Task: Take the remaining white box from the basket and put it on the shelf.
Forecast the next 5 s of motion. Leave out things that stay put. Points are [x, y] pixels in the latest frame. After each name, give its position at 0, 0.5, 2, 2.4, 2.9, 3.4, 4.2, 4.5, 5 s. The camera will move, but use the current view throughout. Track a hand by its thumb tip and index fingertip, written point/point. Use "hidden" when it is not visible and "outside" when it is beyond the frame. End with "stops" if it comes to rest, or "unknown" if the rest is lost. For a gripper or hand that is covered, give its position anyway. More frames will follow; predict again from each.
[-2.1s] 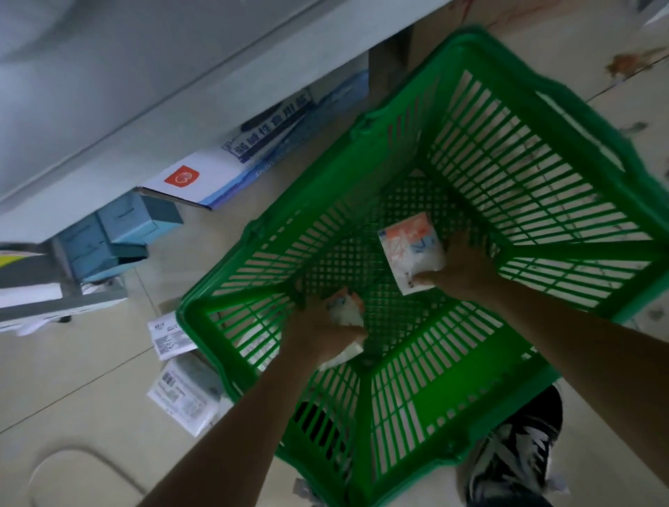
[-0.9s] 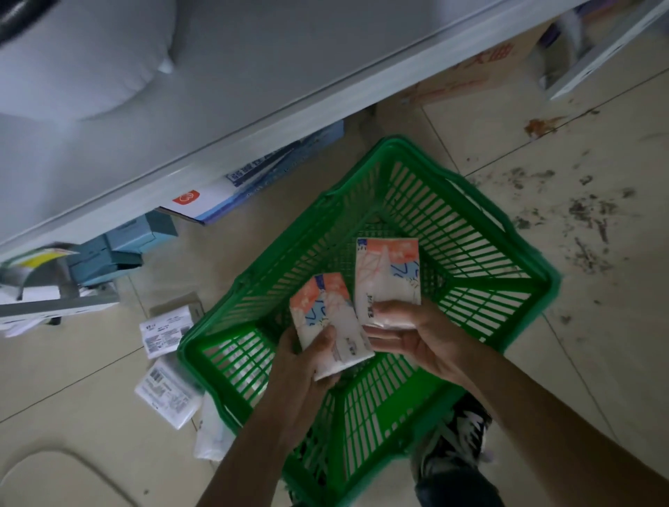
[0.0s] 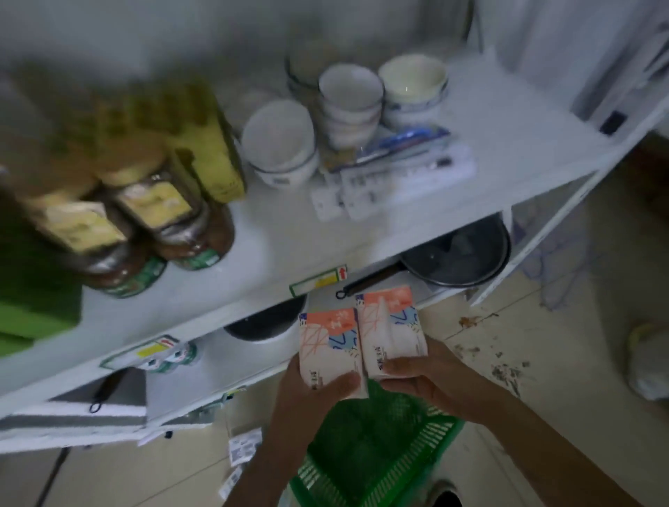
white tissue pack with orange print: [331, 351] hidden outside outside outside outside outside hidden hidden
white tissue pack with orange print: [392, 331] outside outside outside outside outside outside hidden hidden

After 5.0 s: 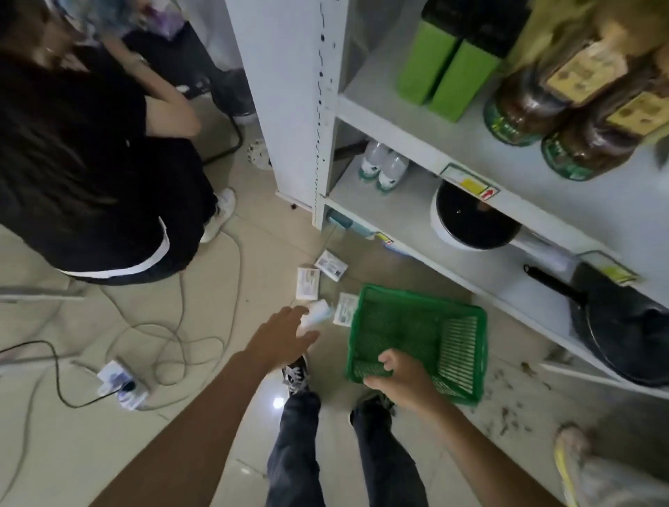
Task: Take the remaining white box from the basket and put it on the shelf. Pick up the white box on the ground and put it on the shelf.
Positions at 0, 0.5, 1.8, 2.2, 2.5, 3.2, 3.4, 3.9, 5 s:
white tissue pack with blue edge: [316, 314] [316, 314] [318, 317] [316, 326] [320, 327] [310, 296] [299, 272] [286, 157] hidden
white tissue pack with green edge: [346, 309] [346, 309] [346, 308] [343, 316] [347, 320] [341, 291] [342, 266] [381, 178] hidden
left hand: [317, 331]/[307, 310] [315, 334]/[307, 323] [321, 331]/[306, 314] [326, 333]/[312, 329] [313, 332]/[311, 330] [309, 303]/[308, 298] [299, 279]/[300, 273] [270, 151]/[284, 153] unknown
right hand: [362, 379]/[378, 362] [334, 352]/[343, 350] [337, 319]/[352, 319] [329, 325]/[343, 327] [332, 330]/[346, 328] [331, 305]/[340, 297] [334, 281]/[341, 272] [343, 190]/[365, 191] unknown

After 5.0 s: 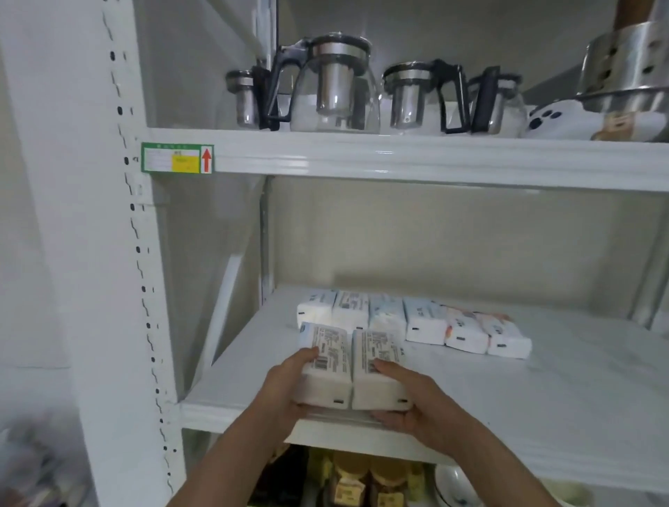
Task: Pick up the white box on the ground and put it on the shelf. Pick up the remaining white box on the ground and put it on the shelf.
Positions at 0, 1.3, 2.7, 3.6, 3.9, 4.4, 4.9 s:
white tissue pack with blue edge: [324, 365] [310, 333] [302, 334] stops
white tissue pack with green edge: [378, 369] [350, 341] [345, 345] stops
left hand: [322, 352]/[325, 357] [305, 323]/[300, 339] outside outside outside outside outside
right hand: [369, 368]/[370, 371] [353, 326]/[365, 337] outside outside outside outside outside

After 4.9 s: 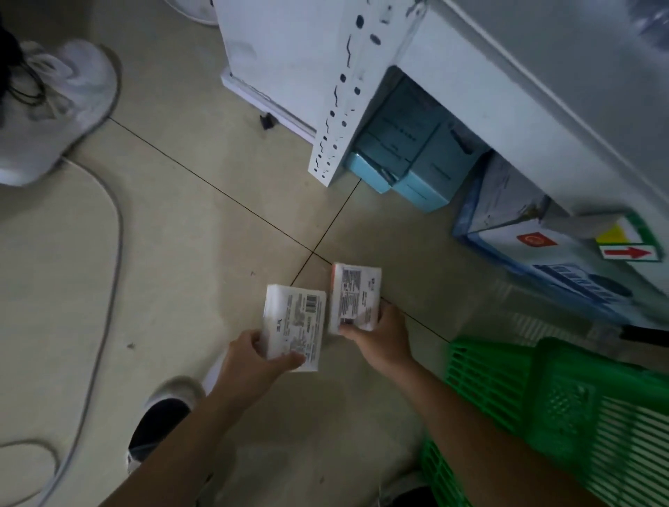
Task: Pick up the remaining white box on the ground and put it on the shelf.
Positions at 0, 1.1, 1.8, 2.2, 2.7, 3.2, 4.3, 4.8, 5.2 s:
white tissue pack with orange edge: [355, 299] [499, 305] hidden hidden hidden hidden hidden hidden hidden

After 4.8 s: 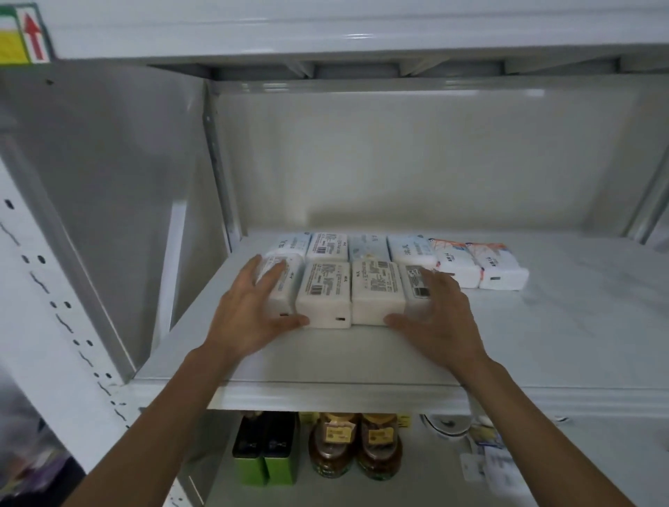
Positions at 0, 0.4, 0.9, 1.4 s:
white tissue pack with blue edge: [278, 283] [278, 278] [279, 282] [282, 308]
white tissue pack with orange edge: [418, 289] [413, 287] [412, 288] [421, 309]
left hand: [310, 317]/[281, 260] [312, 308]/[295, 270] [310, 311]/[291, 273] [359, 274]/[352, 232]
right hand: [385, 316]/[423, 269] [385, 314]/[415, 275] [383, 310]/[413, 272] [372, 266]/[396, 249]

